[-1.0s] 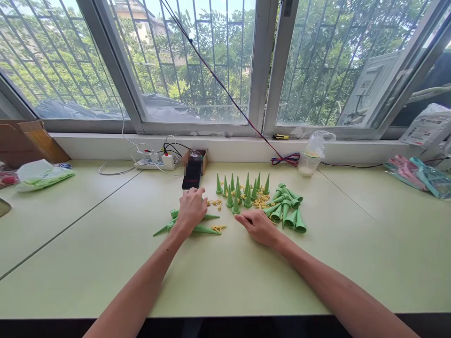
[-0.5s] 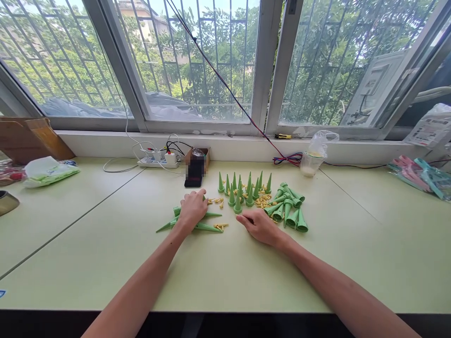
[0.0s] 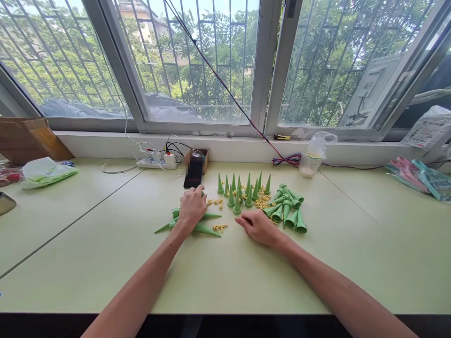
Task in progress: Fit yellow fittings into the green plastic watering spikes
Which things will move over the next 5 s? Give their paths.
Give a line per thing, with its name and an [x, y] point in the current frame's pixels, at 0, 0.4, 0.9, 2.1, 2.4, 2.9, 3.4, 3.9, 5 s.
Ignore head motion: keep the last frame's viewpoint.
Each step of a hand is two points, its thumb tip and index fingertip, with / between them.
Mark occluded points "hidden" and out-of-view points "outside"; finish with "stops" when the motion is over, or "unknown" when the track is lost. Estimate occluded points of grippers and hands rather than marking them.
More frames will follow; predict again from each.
green plastic watering spike: [202, 194] [206, 190] [218, 209] [225, 209] [226, 210] [227, 209] [229, 212] [235, 215] [236, 217]
small yellow fitting: hidden hidden hidden [224, 230] [226, 229] [236, 223] [242, 209] [244, 205] [241, 208]
left hand: [205, 195]/[205, 190] [213, 185]/[211, 179] [222, 189]/[220, 201] [228, 192]/[232, 197] [228, 192]/[232, 200] [229, 192]/[231, 197] [231, 193]/[229, 201] [234, 197]/[231, 205] [239, 203]/[235, 210]
right hand: [237, 218]/[250, 227] [237, 220]/[238, 223] [232, 227]/[218, 226] [229, 233]/[220, 229] [231, 234]/[223, 229] [238, 228]/[237, 225] [242, 213]/[239, 206] [244, 206]/[244, 206] [243, 208]/[243, 210]

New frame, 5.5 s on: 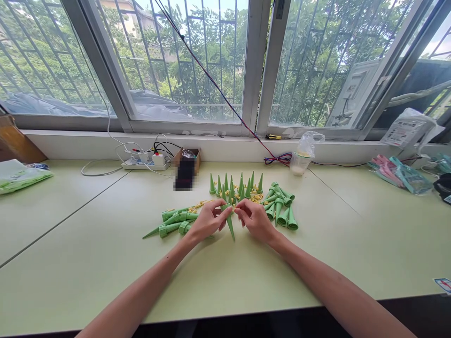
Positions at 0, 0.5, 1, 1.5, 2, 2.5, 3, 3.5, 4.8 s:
right hand: [236, 209]/[237, 214] [237, 209]/[239, 214] [236, 207]/[243, 218] [238, 206]/[243, 218] [237, 206]/[236, 213] [238, 208]/[237, 214] [239, 206]/[244, 219] [239, 203]/[244, 219] [239, 204]/[238, 202]

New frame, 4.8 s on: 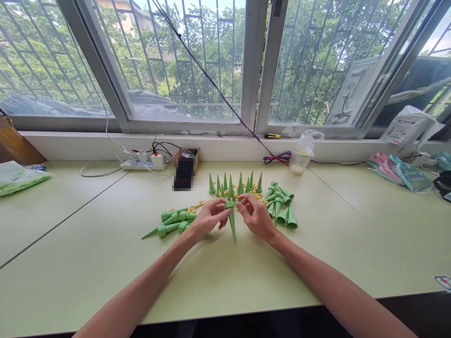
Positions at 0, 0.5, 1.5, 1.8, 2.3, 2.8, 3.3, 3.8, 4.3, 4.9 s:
right hand: [238, 204]/[237, 201] [236, 209]/[234, 205] [239, 206]/[242, 218] [239, 205]/[243, 219] [237, 204]/[239, 216] [235, 211]/[234, 208] [236, 210]/[235, 212] [238, 207]/[243, 218] [239, 206]/[247, 217] [239, 208]/[240, 214]

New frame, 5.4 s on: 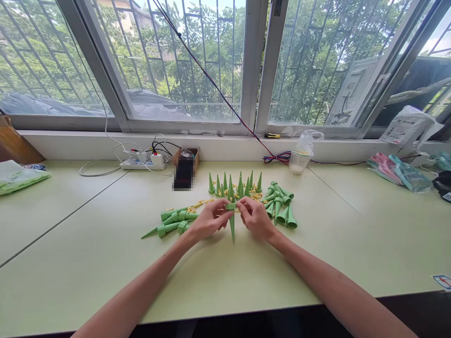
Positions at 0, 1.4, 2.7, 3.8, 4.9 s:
left hand: [235, 213]/[232, 212] [234, 210]/[230, 210] [231, 206]/[226, 205] [237, 215]/[233, 211] [230, 206]/[225, 204]
right hand: [237, 204]/[239, 212] [237, 210]/[239, 219] [233, 212]/[234, 207] [238, 207]/[247, 222] [236, 210]/[232, 204]

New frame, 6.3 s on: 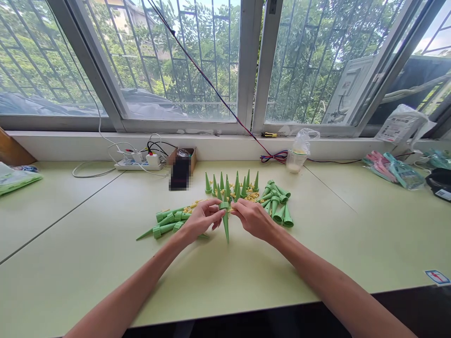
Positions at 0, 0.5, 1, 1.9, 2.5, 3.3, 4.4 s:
right hand: [233, 211]/[235, 215] [233, 212]/[235, 217] [234, 210]/[238, 220] [233, 206]/[237, 220] [229, 211]/[230, 206] [229, 214]/[230, 212] [235, 207]/[244, 218]

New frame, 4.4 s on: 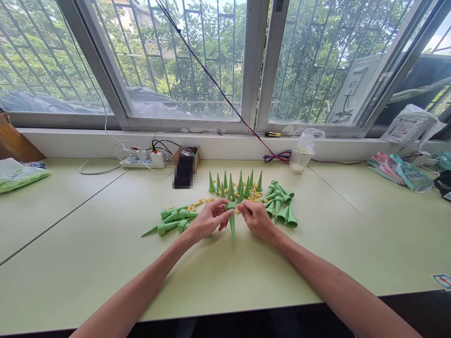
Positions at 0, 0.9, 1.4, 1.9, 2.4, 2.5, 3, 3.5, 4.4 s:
green plastic watering spike: [232, 221] [231, 219] [227, 213] [228, 216] [229, 217] [229, 217] [230, 218] [230, 219] [225, 212]
left hand: [234, 211]/[232, 207] [234, 209]/[231, 209] [229, 204]/[226, 206] [231, 206]/[228, 208] [232, 207]/[228, 207] [232, 207]/[228, 207] [232, 210]/[230, 206] [234, 212]/[233, 209] [227, 201]/[225, 205]
right hand: [239, 206]/[247, 217] [236, 204]/[239, 213] [234, 209]/[231, 201] [234, 210]/[232, 208] [235, 210]/[234, 212] [235, 209]/[234, 213] [236, 211]/[237, 218] [238, 209]/[239, 218] [234, 210]/[232, 206]

